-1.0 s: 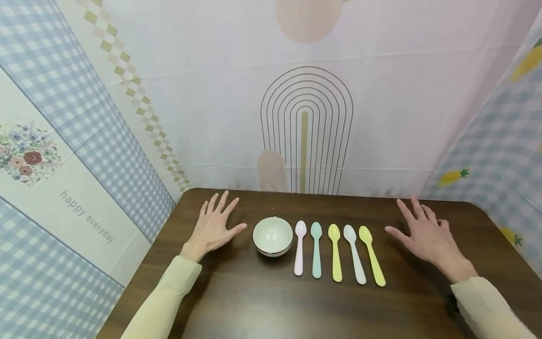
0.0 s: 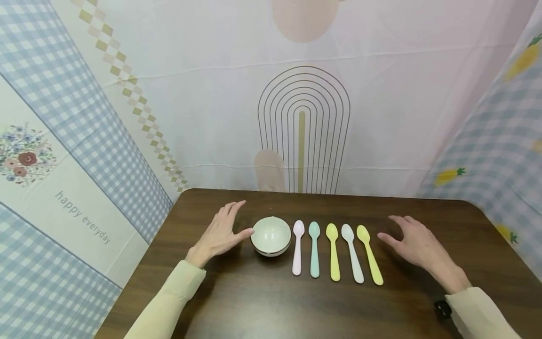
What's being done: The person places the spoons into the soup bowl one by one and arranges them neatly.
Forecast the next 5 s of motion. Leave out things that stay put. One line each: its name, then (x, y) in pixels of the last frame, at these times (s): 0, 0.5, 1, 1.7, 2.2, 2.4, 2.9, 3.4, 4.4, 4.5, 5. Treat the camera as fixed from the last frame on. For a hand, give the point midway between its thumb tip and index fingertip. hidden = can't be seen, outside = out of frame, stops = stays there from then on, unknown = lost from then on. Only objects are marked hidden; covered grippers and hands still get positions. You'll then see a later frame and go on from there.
yellow plastic spoon: (369, 253) (369, 253) (369, 253) (369, 253) (369, 253) (369, 253) (370, 253) (369, 252) (372, 248) (373, 247) (375, 239)
left hand: (251, 215) (260, 220) (267, 229) (271, 231) stops
right hand: (385, 225) (384, 233) (381, 241) (376, 256) (375, 265) (375, 267) (376, 273) (377, 273) (379, 265) (380, 263) (381, 252)

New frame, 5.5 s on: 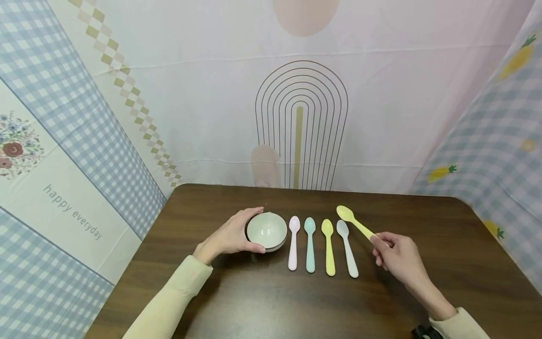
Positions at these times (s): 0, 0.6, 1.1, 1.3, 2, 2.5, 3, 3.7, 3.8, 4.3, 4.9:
yellow plastic spoon: (361, 227) (349, 226) (336, 227) (332, 227) (315, 224) (301, 226) (292, 227) (284, 227) (284, 227) (280, 227) (278, 222)
right hand: (371, 237) (362, 235) (350, 233) (346, 233) (330, 230) (316, 228) (308, 229) (298, 226) (297, 226) (292, 223) (289, 219)

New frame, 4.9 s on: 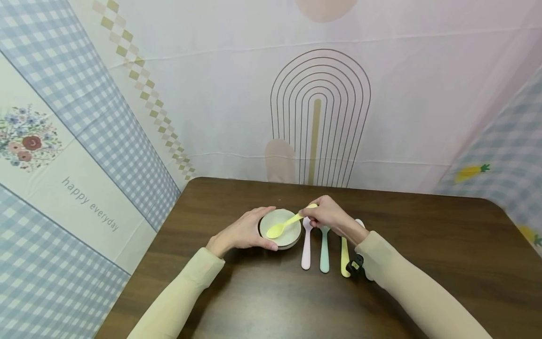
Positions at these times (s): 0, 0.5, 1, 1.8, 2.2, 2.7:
right hand: (303, 217) (298, 212) (295, 210) (293, 211) (293, 215) (298, 218)

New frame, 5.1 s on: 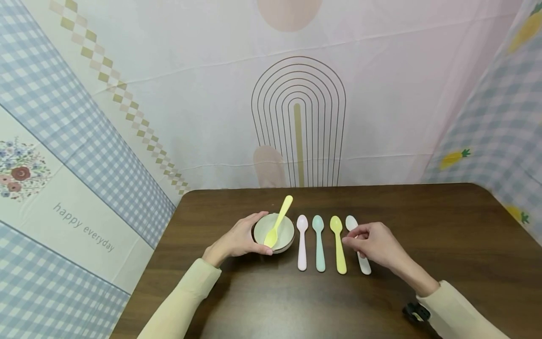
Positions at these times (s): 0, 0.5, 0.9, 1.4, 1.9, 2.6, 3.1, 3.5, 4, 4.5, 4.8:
right hand: (346, 241) (354, 246) (361, 252) (365, 254) (365, 259) (364, 261) stops

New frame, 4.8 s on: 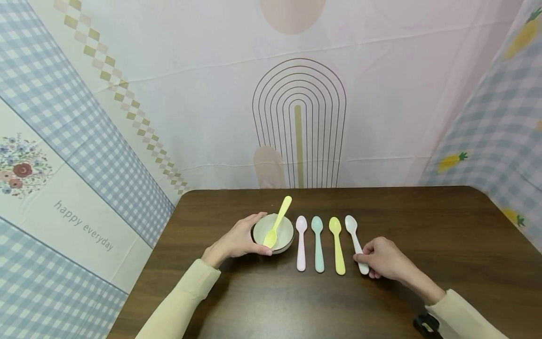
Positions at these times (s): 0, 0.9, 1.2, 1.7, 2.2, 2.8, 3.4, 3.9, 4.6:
white plastic spoon: (357, 244) (353, 240) (349, 238) (342, 235) (338, 234) (333, 235) (325, 233) (321, 232) (316, 231)
right hand: (360, 264) (354, 259) (350, 257) (344, 252) (341, 250) (337, 250) (333, 247) (333, 245) (329, 241)

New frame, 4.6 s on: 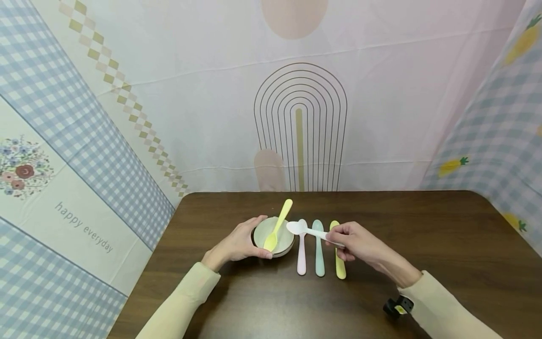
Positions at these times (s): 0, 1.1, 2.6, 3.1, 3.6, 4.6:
white plastic spoon: (317, 234) (308, 232) (291, 235) (288, 235) (287, 234) (284, 229)
right hand: (330, 244) (323, 239) (305, 236) (302, 235) (301, 232) (296, 224)

